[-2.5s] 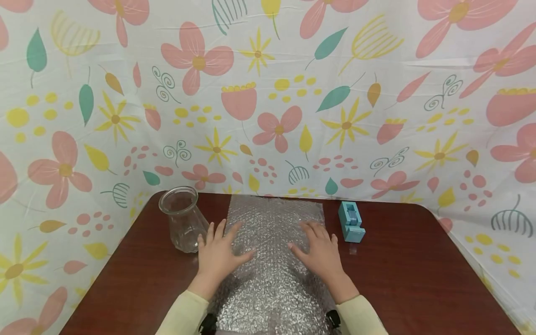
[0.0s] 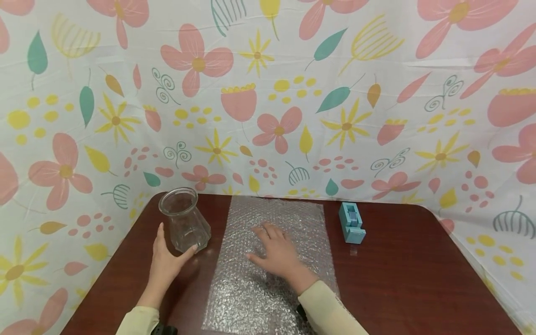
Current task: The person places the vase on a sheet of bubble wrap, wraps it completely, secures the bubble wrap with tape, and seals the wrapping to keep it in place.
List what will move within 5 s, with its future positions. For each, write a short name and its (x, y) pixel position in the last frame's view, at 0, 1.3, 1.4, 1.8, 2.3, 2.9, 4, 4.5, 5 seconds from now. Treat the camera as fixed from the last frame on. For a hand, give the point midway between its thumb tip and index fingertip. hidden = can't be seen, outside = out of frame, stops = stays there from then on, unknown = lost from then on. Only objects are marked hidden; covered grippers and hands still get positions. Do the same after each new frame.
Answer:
clear glass vase: (185, 221) (185, 220) (186, 220) (186, 220) (188, 222) (188, 218) (217, 221) (229, 237) (239, 244)
left hand: (186, 235) (193, 226) (194, 227) (194, 227) (195, 229) (194, 224) (213, 229) (228, 239) (242, 249)
right hand: (258, 240) (260, 238) (260, 237) (265, 237) (271, 234) (279, 222) (269, 226) (255, 239) (255, 244)

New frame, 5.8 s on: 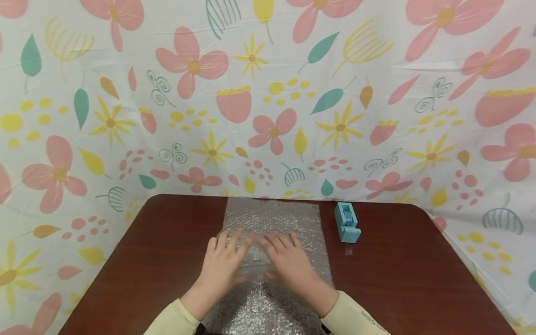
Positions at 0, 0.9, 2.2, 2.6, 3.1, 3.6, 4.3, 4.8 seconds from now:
clear glass vase: (253, 262) (262, 285) (265, 295) (265, 294) (265, 293) (264, 290) (267, 291) (267, 283)
left hand: (258, 259) (268, 286) (274, 295) (274, 293) (274, 292) (274, 290) (278, 294) (281, 290)
right hand: (269, 257) (278, 283) (283, 296) (288, 321) (287, 324) (286, 308) (285, 290) (286, 286)

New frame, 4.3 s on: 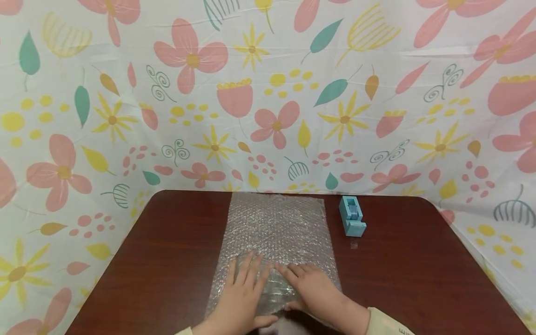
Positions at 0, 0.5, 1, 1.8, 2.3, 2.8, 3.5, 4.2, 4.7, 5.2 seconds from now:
clear glass vase: (271, 287) (271, 278) (274, 272) stops
left hand: (283, 290) (285, 285) (284, 270) (284, 268) (284, 269) (284, 275) (290, 292) (287, 287) (291, 277) (289, 270)
right hand: (289, 286) (290, 281) (284, 332) (290, 285) (291, 274) (291, 280) (292, 278) (293, 274) (293, 267) (294, 263)

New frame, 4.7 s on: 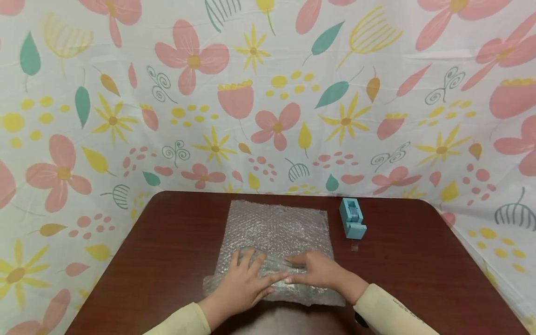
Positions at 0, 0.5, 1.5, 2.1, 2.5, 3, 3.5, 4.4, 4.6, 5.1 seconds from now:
left hand: (290, 280) (288, 272) (289, 255) (287, 247) (291, 266) (280, 263) (278, 266) (287, 257) (287, 256) (287, 252)
right hand: (293, 269) (294, 265) (296, 268) (295, 262) (297, 261) (295, 257) (294, 261) (295, 245) (297, 238) (302, 265)

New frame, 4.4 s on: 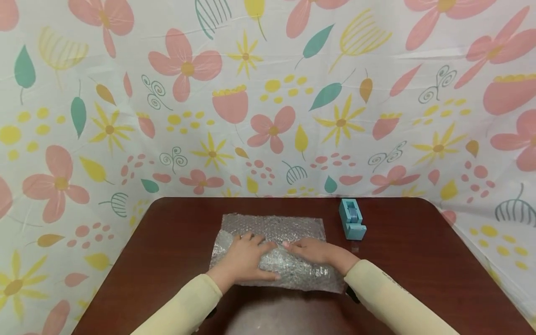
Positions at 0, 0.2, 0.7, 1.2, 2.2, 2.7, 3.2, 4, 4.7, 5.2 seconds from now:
sheet of bubble wrap: (275, 256) (275, 256) (274, 255) (275, 263) (275, 267) (275, 266) (275, 265) (276, 264) (278, 258) (277, 257)
left hand: (286, 260) (286, 259) (286, 255) (285, 258) (279, 270) (278, 263) (278, 261) (278, 260) (281, 251) (281, 249)
right hand: (294, 248) (295, 241) (302, 268) (300, 274) (302, 271) (301, 262) (301, 261) (302, 258) (297, 269) (299, 260)

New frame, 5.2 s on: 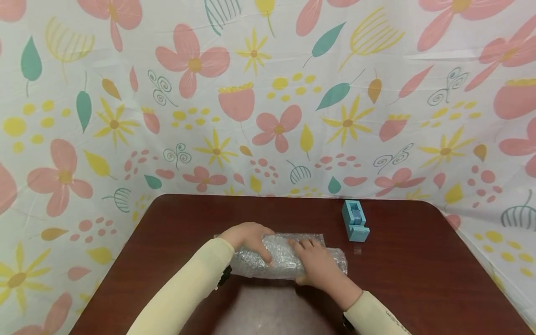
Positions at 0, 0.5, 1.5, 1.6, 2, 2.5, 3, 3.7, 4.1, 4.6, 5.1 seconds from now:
sheet of bubble wrap: (280, 257) (279, 255) (278, 252) (278, 252) (278, 250) (276, 248) (275, 246) (276, 257) (274, 258) (275, 256) (277, 254)
left hand: (283, 249) (285, 248) (296, 263) (295, 265) (290, 262) (288, 256) (288, 250) (288, 263) (289, 262) (289, 257) (289, 255)
right hand: (301, 261) (302, 256) (303, 255) (302, 254) (302, 253) (302, 253) (302, 248) (303, 260) (302, 259) (303, 252) (306, 247)

